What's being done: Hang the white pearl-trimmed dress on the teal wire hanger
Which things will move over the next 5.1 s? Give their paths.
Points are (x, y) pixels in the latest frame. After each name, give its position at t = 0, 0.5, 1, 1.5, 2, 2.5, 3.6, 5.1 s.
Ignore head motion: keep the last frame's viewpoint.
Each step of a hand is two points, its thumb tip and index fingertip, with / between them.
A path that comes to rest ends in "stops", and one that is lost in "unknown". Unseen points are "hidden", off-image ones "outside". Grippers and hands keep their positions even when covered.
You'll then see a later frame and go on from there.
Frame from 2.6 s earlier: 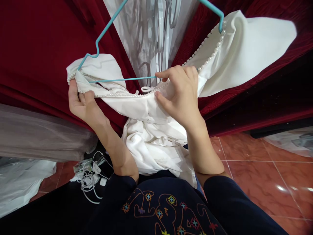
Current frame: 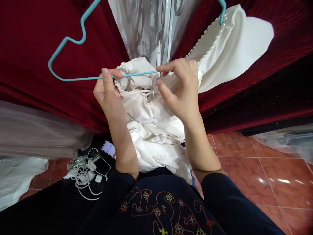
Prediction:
white pearl-trimmed dress: (154, 125) (155, 124) (153, 124) (156, 130) (148, 134) (145, 134) (148, 134) (154, 118)
teal wire hanger: (146, 34) (147, 30) (153, 29) (157, 24) (179, 18) (181, 17) (177, 19) (165, 11)
left hand: (99, 66)/(120, 81) (100, 62)/(120, 80) (97, 61)/(122, 79) (108, 67)/(126, 75) (82, 88)/(79, 78) (87, 41)/(94, 25) (86, 79)/(74, 66) (93, 52)/(99, 24)
right hand: (157, 81)/(155, 74) (221, 32)/(226, 11) unknown

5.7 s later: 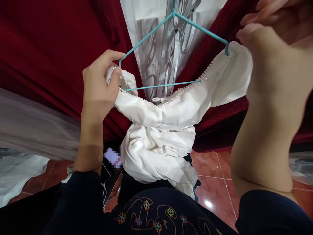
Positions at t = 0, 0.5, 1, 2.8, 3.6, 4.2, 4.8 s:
white pearl-trimmed dress: (159, 129) (158, 130) (158, 132) (160, 139) (156, 140) (155, 139) (160, 133)
teal wire hanger: (174, 55) (173, 57) (173, 58) (176, 57) (183, 59) (188, 58) (177, 56)
left hand: (118, 75)/(125, 59) (107, 78)/(114, 69) (104, 100)/(107, 96) (137, 94)/(143, 95) (102, 108)/(104, 97) (125, 58)/(123, 46) (121, 72)/(130, 67)
right hand: (234, 42)/(248, 26) (182, 88)/(176, 86) (177, 90)/(173, 91) (209, 89)/(212, 86) (204, 88)/(199, 83) (199, 92)/(197, 87) (244, 86)/(257, 83)

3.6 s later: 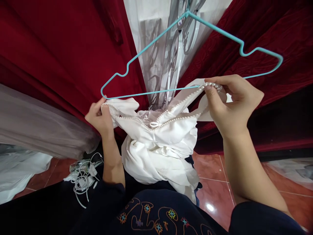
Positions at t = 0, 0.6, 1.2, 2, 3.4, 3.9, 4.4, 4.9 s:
white pearl-trimmed dress: (157, 140) (156, 139) (161, 133) (159, 132) (161, 134) (163, 133) (163, 132) (163, 138)
teal wire hanger: (187, 57) (192, 57) (181, 55) (180, 54) (178, 55) (173, 55) stops
left hand: (104, 107)/(106, 96) (128, 57)/(126, 45) (124, 71)/(133, 66) (130, 72)/(128, 62) (114, 101)/(116, 98) (133, 87)/(138, 86) (132, 88)/(136, 91) (135, 89)/(140, 92)
right hand: (208, 88)/(203, 83) (203, 92)/(201, 87) (251, 86)/(265, 83) (210, 72)/(209, 62) (187, 92)/(181, 92) (209, 82)/(217, 64) (221, 65)/(220, 57) (226, 99)/(222, 93)

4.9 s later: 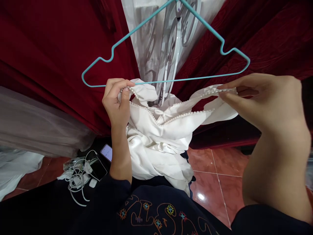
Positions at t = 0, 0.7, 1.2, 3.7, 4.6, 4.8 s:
white pearl-trimmed dress: (159, 136) (155, 139) (156, 134) (157, 127) stops
teal wire hanger: (170, 47) (190, 47) (188, 49) (177, 47) (176, 50) (176, 50)
left hand: (130, 84)/(136, 87) (104, 102)/(105, 98) (94, 59)/(89, 33) (120, 58)/(132, 47) (82, 78)/(88, 70) (95, 99)/(98, 92)
right hand: (221, 96)/(218, 90) (197, 92)/(194, 90) (194, 92)/(191, 92) (224, 59)/(223, 44) (175, 87)/(169, 88) (177, 87)/(169, 89)

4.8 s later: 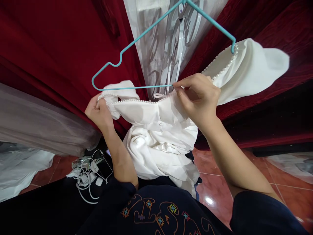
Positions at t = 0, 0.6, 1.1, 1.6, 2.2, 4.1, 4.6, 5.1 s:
white pearl-trimmed dress: (160, 127) (164, 128) (164, 128) (162, 138) (161, 138) (163, 126) stops
teal wire hanger: (179, 50) (179, 50) (175, 47) (178, 48) (187, 49) (178, 45) (178, 47) (178, 52)
left hand: (101, 100)/(104, 94) (133, 88)/(139, 87) (129, 91)/(138, 87) (131, 91)/(138, 85) (104, 102)/(104, 94) (123, 57)/(144, 42) (129, 64)/(142, 37) (96, 69)/(103, 50)
right hand: (180, 87)/(173, 89) (189, 82)/(183, 81) (251, 50)/(241, 41) (224, 89)/(232, 85) (199, 91)/(194, 90) unknown

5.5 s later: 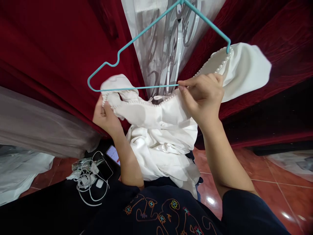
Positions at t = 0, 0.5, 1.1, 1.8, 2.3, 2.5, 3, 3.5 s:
white pearl-trimmed dress: (161, 129) (162, 131) (163, 131) (164, 138) (164, 147) (160, 145) (155, 135) (155, 140)
teal wire hanger: (175, 51) (178, 49) (170, 51) (184, 54) (183, 59) (187, 57) (183, 59) (181, 59)
left hand: (106, 102)/(103, 92) (134, 91)/(137, 83) (133, 89)/(141, 86) (139, 98)/(152, 96) (137, 103)/(149, 97) (100, 108)/(103, 100) (74, 58)/(74, 39) (69, 44)/(78, 23)
right hand: (182, 86)/(179, 87) (182, 87)/(178, 85) (217, 66)/(222, 51) outside (198, 83)/(198, 89) (199, 85)/(202, 93) (197, 85)/(199, 93) (195, 86)/(196, 93)

